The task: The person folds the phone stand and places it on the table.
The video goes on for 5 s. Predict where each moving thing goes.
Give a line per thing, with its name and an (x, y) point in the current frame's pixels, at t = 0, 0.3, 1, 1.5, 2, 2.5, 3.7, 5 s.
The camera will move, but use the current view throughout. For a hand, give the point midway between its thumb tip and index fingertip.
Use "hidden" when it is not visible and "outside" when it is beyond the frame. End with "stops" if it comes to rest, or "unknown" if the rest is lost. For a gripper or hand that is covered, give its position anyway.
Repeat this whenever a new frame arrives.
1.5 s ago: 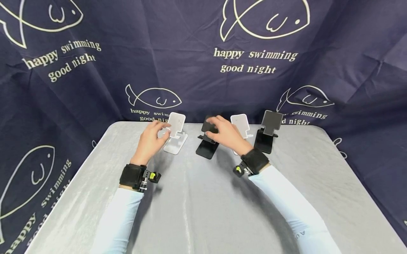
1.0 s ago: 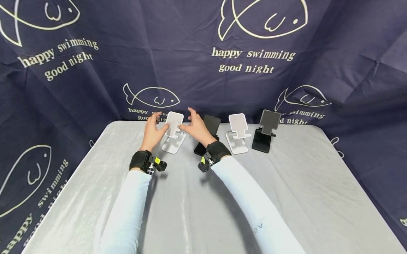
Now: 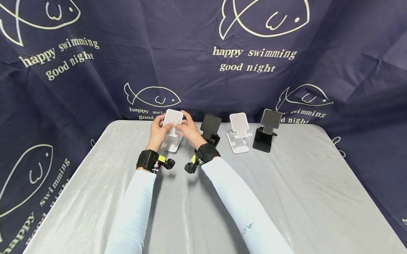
white folding phone stand: (172, 130) (175, 122) (209, 125) (214, 134) stops
left hand: (167, 119) (167, 112) (201, 114) (205, 124) (206, 126) (199, 122) (206, 128) (206, 131)
right hand: (176, 118) (178, 109) (216, 108) (221, 117) (221, 120) (223, 120) (225, 120) (212, 129)

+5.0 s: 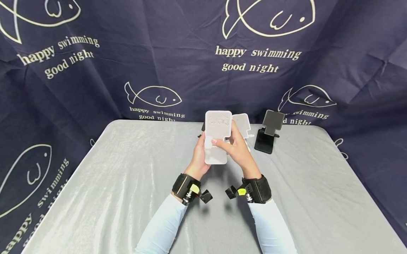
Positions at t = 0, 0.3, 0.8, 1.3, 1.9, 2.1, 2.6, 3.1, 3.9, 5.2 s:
white folding phone stand: (217, 137) (218, 138) (216, 139) (215, 140) (217, 141) (217, 141) (217, 142) (216, 146) (212, 147) (211, 146)
right hand: (215, 130) (215, 129) (213, 127) (212, 125) (217, 123) (234, 108) (211, 113) (207, 130) (204, 147) (197, 162)

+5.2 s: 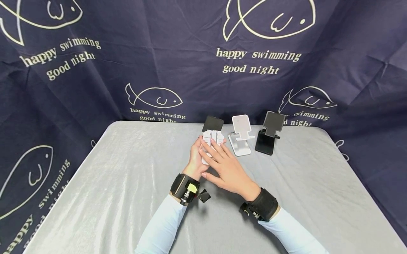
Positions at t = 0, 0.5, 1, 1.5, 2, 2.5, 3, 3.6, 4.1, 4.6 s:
white folding phone stand: (212, 147) (212, 147) (215, 148) (216, 148) (222, 148) (222, 148) (246, 149) (263, 166) (267, 169) (267, 172)
left hand: (206, 134) (209, 134) (208, 134) (208, 135) (215, 143) (216, 144) (239, 145) (257, 167) (259, 168) (259, 173)
right hand: (198, 163) (200, 161) (226, 129) (220, 140) (226, 139) (226, 139) (250, 139) (265, 158) (272, 164) (273, 167)

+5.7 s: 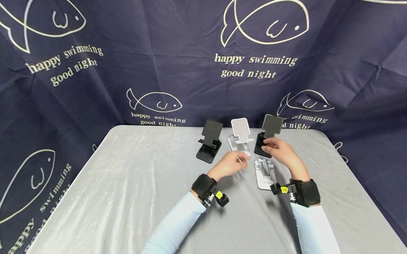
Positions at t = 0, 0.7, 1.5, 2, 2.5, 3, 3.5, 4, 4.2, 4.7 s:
black folding phone stand: (209, 141) (210, 141) (212, 139) (219, 135) (219, 140) (220, 138) (218, 137) stops
left hand: (247, 162) (205, 123) (208, 127) (211, 124) (211, 129) (199, 127) (201, 133) (209, 137) stops
right hand: (262, 144) (218, 130) (217, 128) (224, 123) (224, 127) (226, 126) (225, 125) (224, 125) (223, 125) (228, 115)

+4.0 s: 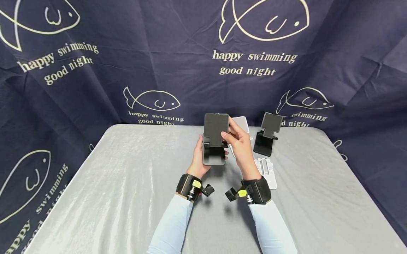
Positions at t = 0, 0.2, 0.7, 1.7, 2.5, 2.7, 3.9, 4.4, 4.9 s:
black folding phone stand: (215, 139) (214, 139) (215, 140) (215, 140) (215, 142) (215, 142) (215, 144) (214, 145) (211, 148)
right hand: (222, 124) (222, 124) (226, 114) (209, 131) (209, 129) (209, 128) (208, 114) (207, 128) (203, 133)

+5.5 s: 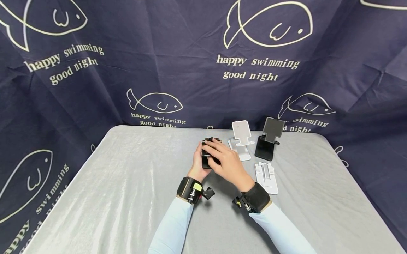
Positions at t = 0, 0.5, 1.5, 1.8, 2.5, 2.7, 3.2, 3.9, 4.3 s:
black folding phone stand: (211, 152) (212, 153) (214, 153) (214, 152) (217, 149) (217, 150) (217, 152) (236, 168) (240, 175)
left hand: (204, 142) (205, 142) (206, 141) (206, 141) (209, 140) (212, 143) (212, 147) (229, 167) (232, 169)
right hand: (203, 152) (205, 159) (215, 138) (220, 141) (222, 142) (223, 142) (223, 144) (240, 161) (245, 169)

